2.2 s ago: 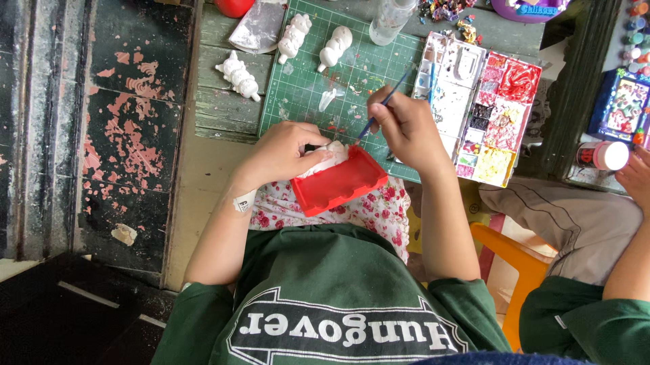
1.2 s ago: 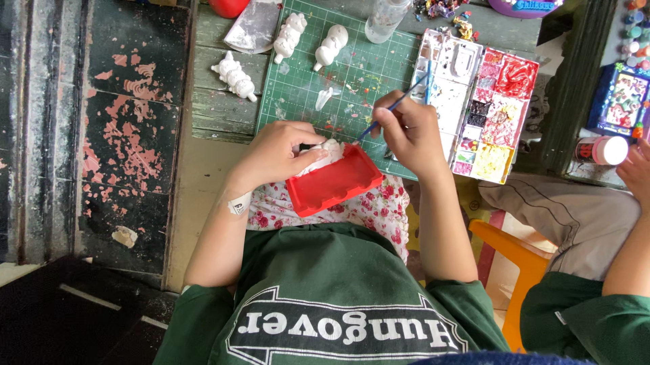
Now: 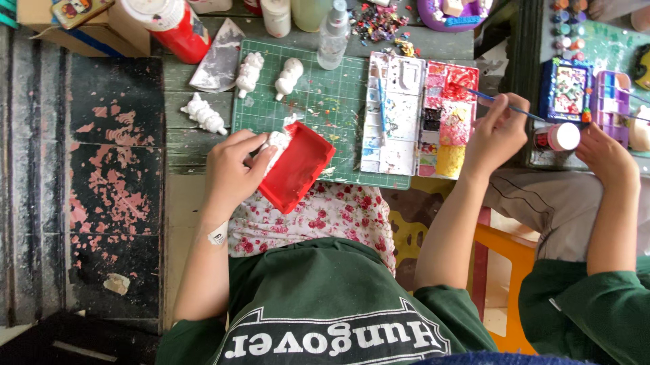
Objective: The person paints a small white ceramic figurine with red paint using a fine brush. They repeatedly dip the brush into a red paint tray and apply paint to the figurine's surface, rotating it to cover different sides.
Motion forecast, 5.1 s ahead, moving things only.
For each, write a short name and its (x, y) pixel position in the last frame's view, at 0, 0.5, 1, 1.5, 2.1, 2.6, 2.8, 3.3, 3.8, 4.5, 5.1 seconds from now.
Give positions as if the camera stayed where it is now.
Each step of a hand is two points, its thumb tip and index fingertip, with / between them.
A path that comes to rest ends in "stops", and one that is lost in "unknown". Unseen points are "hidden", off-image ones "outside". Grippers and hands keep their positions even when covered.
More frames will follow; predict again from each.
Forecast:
red tray-shaped ceramic stand with white figurine: (292, 165) (293, 174) (296, 174) (296, 179) (294, 187) (296, 187) (297, 189) stops
fine dark blue paintbrush: (505, 104) (504, 102) (515, 107) (479, 127) (362, 131) (366, 130) (356, 139) (360, 136) (356, 137) (357, 135) (345, 141)
left hand: (273, 148)/(267, 135) (277, 154)/(274, 144) (280, 156)/(277, 144) (283, 155)/(281, 144) (280, 163)/(283, 152) (283, 163)/(282, 154) (282, 165)/(283, 156) stops
right hand: (504, 95)/(501, 98) (507, 93)/(497, 95) (513, 98)/(504, 99) (472, 118)/(467, 120) (357, 130)/(355, 132) (358, 127)/(354, 130) (350, 135)/(348, 138) (351, 132)/(346, 135) (349, 133)/(346, 137) (347, 130)/(346, 134) (335, 137)/(337, 141)

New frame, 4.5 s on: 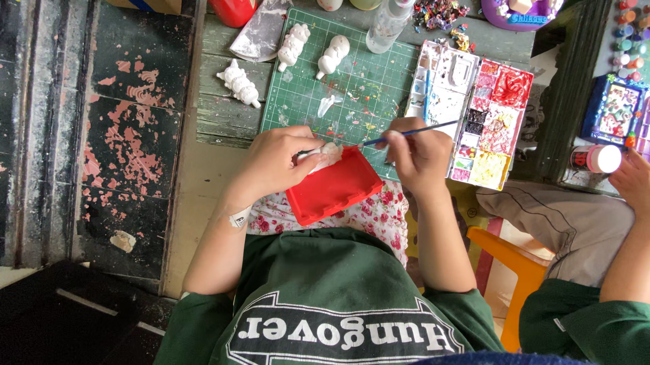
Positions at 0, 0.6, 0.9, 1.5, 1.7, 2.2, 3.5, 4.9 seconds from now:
fine dark blue paintbrush: (403, 135) (390, 139) (379, 150) (392, 145) (410, 137) (398, 139) (398, 137) (381, 155)
right hand: (393, 128)/(391, 132) (379, 134)/(380, 138) (366, 144)/(371, 146) (380, 138)/(379, 142) (402, 133)/(396, 136) (390, 135)/(383, 138) (389, 131)/(383, 135) (368, 152)/(375, 150)

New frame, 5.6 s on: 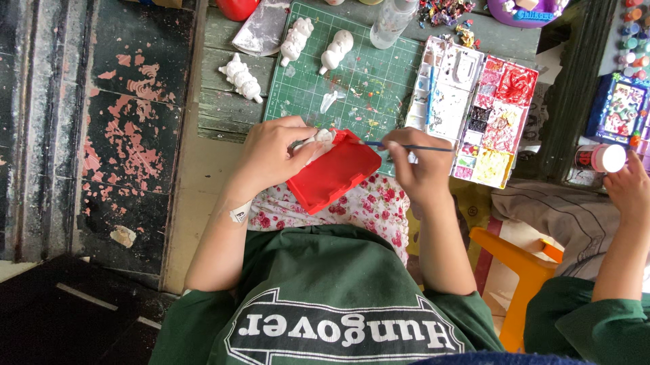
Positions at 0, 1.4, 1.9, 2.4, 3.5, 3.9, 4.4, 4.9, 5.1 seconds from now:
red tray-shaped ceramic stand with white figurine: (331, 170) (332, 175) (332, 177) (330, 177) (332, 177) (321, 157) (325, 157) (320, 157) (318, 154)
fine dark blue paintbrush: (400, 146) (399, 122) (379, 136) (371, 145) (415, 111) (405, 130) (419, 132) (424, 130) (402, 141)
left hand: (321, 144)/(318, 135) (318, 149)/(319, 138) (322, 150)/(324, 141) (331, 155)/(324, 140) (324, 151)/(324, 142) (318, 138)/(320, 127) stops
right hand: (388, 140)/(388, 143) (387, 117)/(386, 123) (366, 135)/(372, 137) (355, 149)/(359, 143) (415, 104)/(406, 112) (410, 124)/(409, 123) (418, 127)/(413, 127) (423, 124)/(418, 126) (407, 136)/(403, 137)

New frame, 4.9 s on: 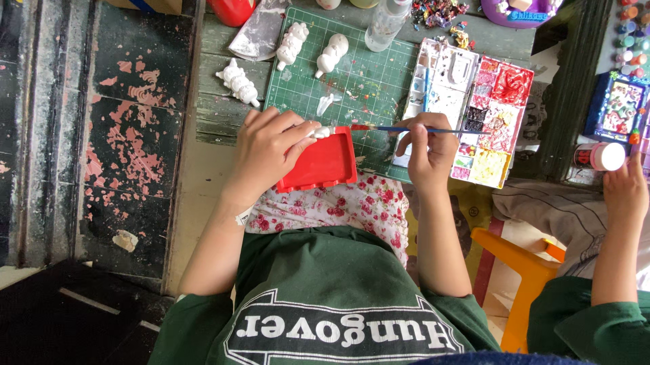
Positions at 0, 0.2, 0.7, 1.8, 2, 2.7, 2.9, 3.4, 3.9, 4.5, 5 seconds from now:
red tray-shaped ceramic stand with white figurine: (315, 158) (313, 155) (316, 151) (319, 150) (313, 148) (312, 145) (311, 145) (311, 138) (314, 137) stops
fine dark blue paintbrush: (418, 130) (396, 141) (395, 153) (401, 154) (405, 127) (399, 122) (391, 125) (403, 119) (390, 129) (373, 118) (369, 121)
left hand: (312, 141)/(316, 128) (312, 138)/(314, 126) (309, 136)/(318, 125) (309, 135)/(320, 125) (312, 129)/(318, 119) (310, 124)/(316, 114) (307, 126)/(314, 114) (310, 117)/(312, 107) stops
right hand: (417, 124)/(412, 126) (401, 136)/(397, 137) (395, 147)/(392, 145) (399, 143)/(396, 145) (410, 122)/(405, 121) (399, 119)/(393, 122) (394, 123)/(390, 122) (401, 114)/(395, 113) (392, 124)/(383, 123) (364, 113)/(365, 113) (360, 116)/(362, 116)

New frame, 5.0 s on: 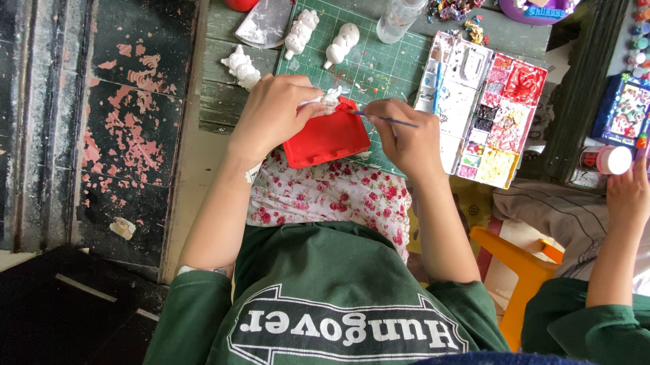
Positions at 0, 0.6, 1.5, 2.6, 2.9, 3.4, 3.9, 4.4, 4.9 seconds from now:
fine dark blue paintbrush: (381, 118) (391, 113) (386, 100) (386, 92) (408, 87) (399, 94) (390, 100) (378, 106) (387, 93)
right hand: (371, 113)/(373, 113) (385, 106)/(384, 107) (377, 98)/(373, 98) (379, 87)/(381, 86) (400, 81)/(398, 84) (387, 89)/(387, 90) (377, 94)/(380, 93) (368, 103)/(374, 99) (374, 90)/(378, 89)

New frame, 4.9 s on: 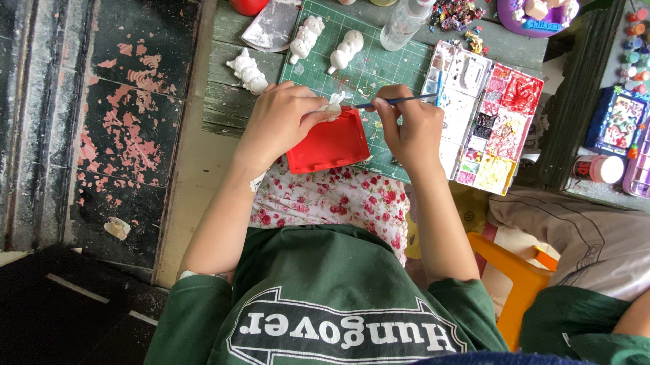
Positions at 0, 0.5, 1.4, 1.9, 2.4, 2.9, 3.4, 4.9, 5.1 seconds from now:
red tray-shaped ceramic stand with white figurine: (325, 138) (325, 139) (321, 143) (328, 139) (335, 141) (329, 141) (320, 142) (336, 147) (337, 135)
fine dark blue paintbrush: (390, 101) (380, 90) (398, 92) (428, 95) (402, 163) (344, 164) (332, 146) (577, 129) (571, 130)
left hand: (324, 116)/(326, 106) (323, 117)/(325, 107) (330, 124)/(329, 117) (328, 119)/(326, 108) (332, 122)/(326, 113) (276, 109)/(278, 102) (257, 129)/(256, 120) (334, 127)/(331, 115) (331, 115)/(321, 109)
right hand: (378, 97)/(382, 96) (372, 88)/(377, 88) (387, 90)/(388, 93) (435, 89)/(433, 91) (402, 158)/(401, 155) (337, 164)/(342, 159) (329, 143)/(331, 142) (588, 118)/(583, 122) (580, 121)/(572, 125)

